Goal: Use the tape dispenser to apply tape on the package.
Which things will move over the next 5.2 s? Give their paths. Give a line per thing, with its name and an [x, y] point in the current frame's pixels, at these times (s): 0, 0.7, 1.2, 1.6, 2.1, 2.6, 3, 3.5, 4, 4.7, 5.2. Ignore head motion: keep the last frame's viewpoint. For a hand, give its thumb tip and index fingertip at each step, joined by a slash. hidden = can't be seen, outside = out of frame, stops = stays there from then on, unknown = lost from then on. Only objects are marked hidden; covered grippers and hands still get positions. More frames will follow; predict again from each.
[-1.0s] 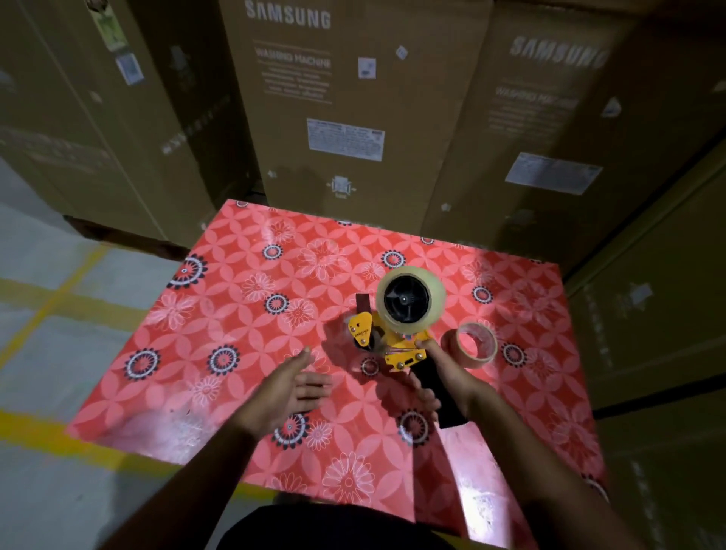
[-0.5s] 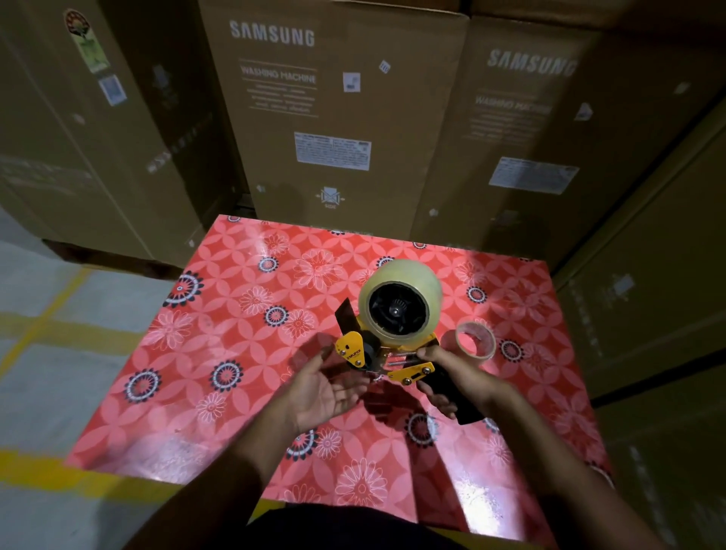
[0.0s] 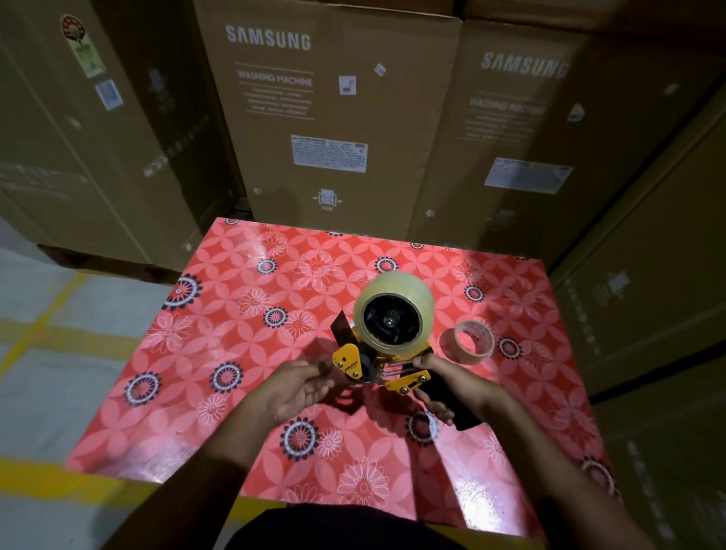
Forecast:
yellow and black tape dispenser with clear tape roll: [394, 346] [322, 322] [271, 318] [269, 331] [269, 333] [273, 334] [315, 336] [366, 346] [376, 345] [383, 305] [396, 345]
left hand: [325, 373]/[328, 374] [213, 344]/[208, 347] [197, 335]/[191, 332] [191, 343]/[168, 332] [196, 356]/[200, 336] [220, 362]/[207, 332] [247, 371]/[234, 341] [300, 380]/[283, 344] [335, 403]/[317, 357] [296, 402]/[267, 345] [298, 406]/[270, 344]
right hand: [411, 364]/[425, 401] [335, 334]/[351, 355] [287, 323]/[305, 346] [283, 335]/[314, 363] [282, 336]/[308, 365] [288, 345]/[302, 366] [325, 343]/[353, 372] [384, 352]/[402, 381] [397, 348]/[407, 357] [400, 329]/[420, 304] [396, 354]/[382, 382]

